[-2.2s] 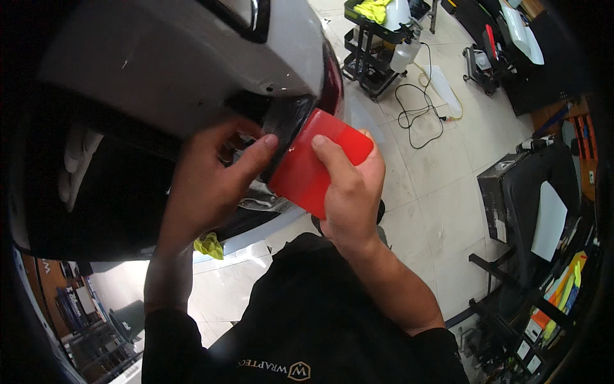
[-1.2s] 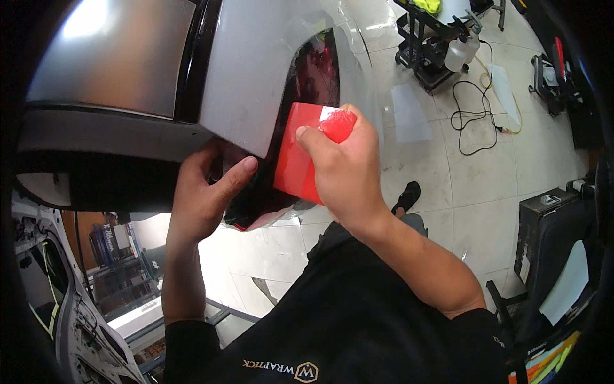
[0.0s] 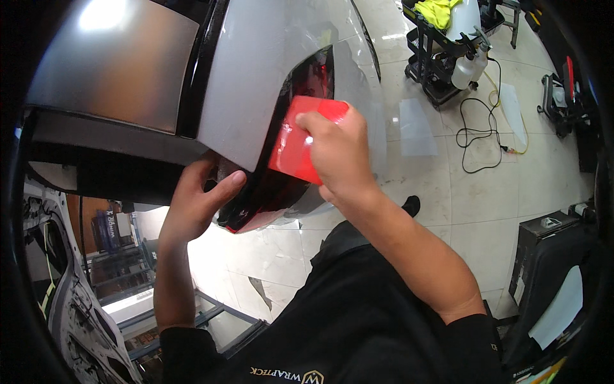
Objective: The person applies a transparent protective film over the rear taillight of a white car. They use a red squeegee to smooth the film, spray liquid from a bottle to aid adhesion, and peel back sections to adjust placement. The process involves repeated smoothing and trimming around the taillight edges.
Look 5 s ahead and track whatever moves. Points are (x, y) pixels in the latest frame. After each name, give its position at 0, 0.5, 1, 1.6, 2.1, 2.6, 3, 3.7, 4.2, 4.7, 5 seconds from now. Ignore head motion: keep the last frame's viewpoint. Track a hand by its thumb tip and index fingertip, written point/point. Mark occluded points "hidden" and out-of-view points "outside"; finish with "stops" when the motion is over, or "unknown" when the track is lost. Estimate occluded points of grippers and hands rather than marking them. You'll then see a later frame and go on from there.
red squeegee: (307, 139) (304, 108) (305, 109) (317, 82) (323, 74) (332, 81) (328, 80) (330, 75) (329, 64) (336, 72) (339, 76)
transparent protective film: (269, 182) (277, 163) (282, 163) (290, 133) (298, 128) (317, 131) (317, 132) (310, 133) (303, 127) (303, 129) (310, 133)
left hand: (240, 177)/(235, 161) (242, 183)/(231, 157) (242, 186)/(227, 152) (244, 193)/(226, 165) (222, 176)/(200, 164) (284, 65)/(271, 59) (289, 68)/(281, 63) (291, 58)/(281, 65) (288, 53)/(278, 60) (309, 48)/(295, 47) (310, 53)/(296, 47)
right hand: (302, 114)/(306, 117) (302, 92)/(307, 96) (303, 89)/(304, 91) (308, 105)/(304, 86) (324, 86)/(314, 70) (323, 100)/(313, 83) (325, 97)/(314, 84) (321, 94)/(310, 78) (315, 80)/(310, 74) (329, 87)/(323, 74) (328, 94)/(324, 79)

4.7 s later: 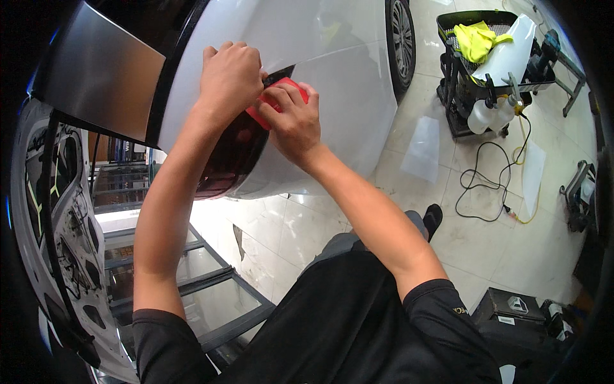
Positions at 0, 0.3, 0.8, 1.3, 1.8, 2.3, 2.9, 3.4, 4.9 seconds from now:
red squeegee: (276, 101) (284, 102) (282, 102) (280, 99) (277, 101) (246, 145) (226, 155) (221, 140) (205, 181)
transparent protective film: (240, 144) (248, 147) (242, 147) (243, 146) (238, 144) (216, 150) (210, 178) (210, 173) (200, 189)
left hand: (261, 73)/(250, 70) (266, 75)/(254, 68) (265, 74)/(262, 67) (272, 70)/(266, 70) (263, 70)/(262, 69) (186, 134)/(181, 130) (184, 140)/(184, 141) (187, 144)/(188, 143) (182, 173)/(179, 159)
right hand: (269, 112)/(258, 104) (271, 117)/(262, 107) (269, 118)/(261, 108) (273, 112)/(266, 103) (272, 110)/(263, 100) (253, 158)/(229, 148) (232, 163)/(207, 162) (227, 151)/(204, 149) (209, 182)/(193, 179)

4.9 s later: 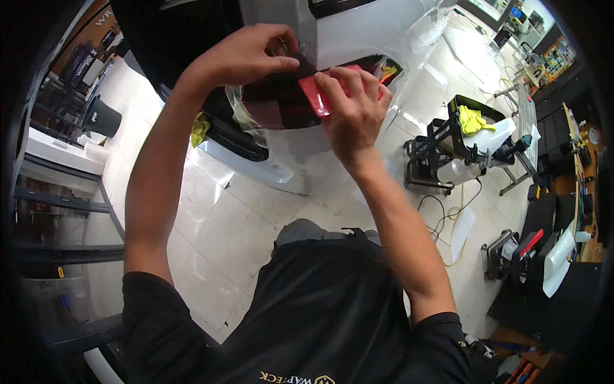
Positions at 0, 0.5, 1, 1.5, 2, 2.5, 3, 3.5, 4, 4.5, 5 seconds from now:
red squeegee: (331, 91) (286, 102) (281, 98) (269, 111) (268, 104) (275, 118) (268, 99) (270, 106) (266, 112) (268, 102) (267, 106)
transparent protective film: (286, 98) (264, 94) (250, 97) (257, 88) (252, 93) (267, 86) (262, 81) (263, 84) (272, 82) (286, 66) (284, 65)
left hand: (296, 65)/(289, 52) (272, 69)/(271, 62) (264, 64)/(267, 63) (266, 69)/(268, 63) (267, 67)/(268, 63) (265, 64)/(268, 59) (264, 65)/(267, 62) (267, 68)/(270, 67) (264, 68)/(266, 64) (271, 72)/(273, 71) (271, 67)/(275, 69)
right hand: (327, 96)/(320, 79) (289, 103)/(282, 89) (287, 97)/(274, 81) (275, 118)/(256, 94) (273, 109)/(255, 85) (282, 128)/(264, 99) (277, 105)/(264, 85) (278, 107)/(262, 88) (278, 117)/(259, 92) (274, 101)/(260, 84) (279, 110)/(263, 86)

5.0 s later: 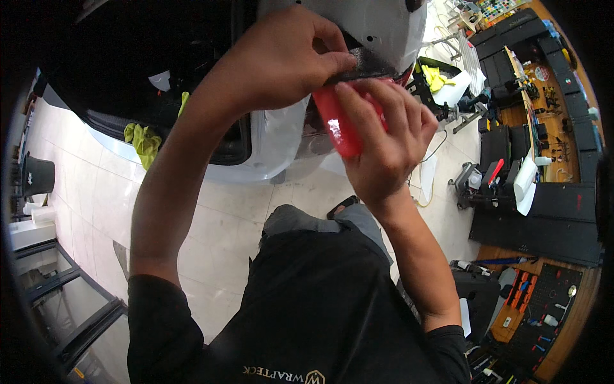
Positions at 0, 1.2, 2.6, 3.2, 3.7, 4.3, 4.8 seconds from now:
red squeegee: (345, 117) (362, 124) (345, 121) (299, 143) (308, 148) (323, 144) (326, 144)
transparent protective film: (369, 63) (321, 90) (316, 88) (326, 96) (316, 96) stops
left hand: (350, 63)/(334, 63) (257, 54)/(251, 48) (282, 111)/(289, 97) (247, 94)/(286, 89) (238, 117)/(287, 110) (297, 139)/(298, 130) (302, 138)/(302, 132)
right hand: (353, 119)/(348, 92) (343, 123)/(351, 120) (336, 131)/(344, 123) (313, 148)/(314, 140) (323, 153)/(319, 145) (330, 149)/(325, 142) (333, 148)/(329, 143)

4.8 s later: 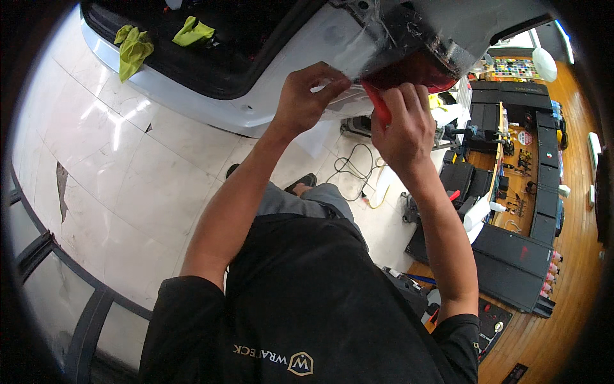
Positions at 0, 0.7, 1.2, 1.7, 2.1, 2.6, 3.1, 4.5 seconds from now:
red squeegee: (377, 102) (381, 93) (367, 98) (385, 91) (410, 99) (386, 147) (352, 221) (396, 109)
transparent protective film: (379, 61) (379, 63) (391, 59) (368, 75) (387, 61) (392, 72) (393, 74) (386, 74)
left hand: (347, 87)/(345, 83) (343, 85)/(344, 76) (350, 87)/(347, 70) (337, 92)/(326, 77) (344, 90)/(326, 74) (358, 66)/(335, 48) (335, 104)/(327, 106) (355, 95)/(350, 90)
right hand: (378, 109)/(385, 102) (380, 103)/(384, 94) (379, 107)/(379, 97) (386, 97)/(387, 88) (403, 103)/(406, 92) (385, 146)/(385, 137) (352, 234)/(345, 208) (388, 106)/(390, 101)

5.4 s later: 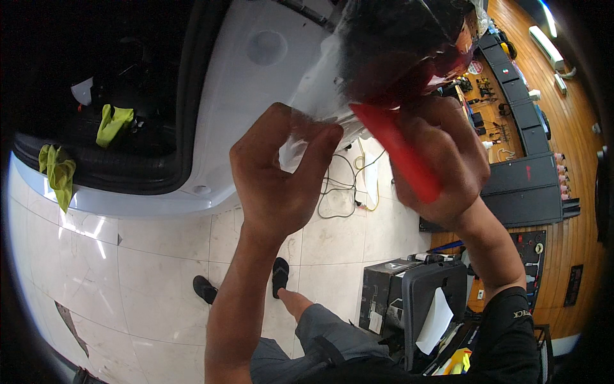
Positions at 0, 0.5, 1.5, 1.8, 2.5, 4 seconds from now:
red squeegee: (395, 149) (344, 135) (364, 171) (330, 126) (268, 183) (396, 283)
transparent protective film: (369, 67) (365, 63) (339, 64) (316, 65) (322, 57) (322, 57)
left hand: (338, 136)/(326, 132) (333, 134)/(321, 132) (350, 118)/(308, 67) (318, 135)/(291, 84) (236, 336)/(201, 296) (300, 294)/(280, 284)
right hand: (390, 145)/(399, 120) (366, 156)/(369, 139) (398, 191)/(407, 183) (409, 141)/(418, 131) (373, 235)/(371, 217) (386, 115)/(390, 112)

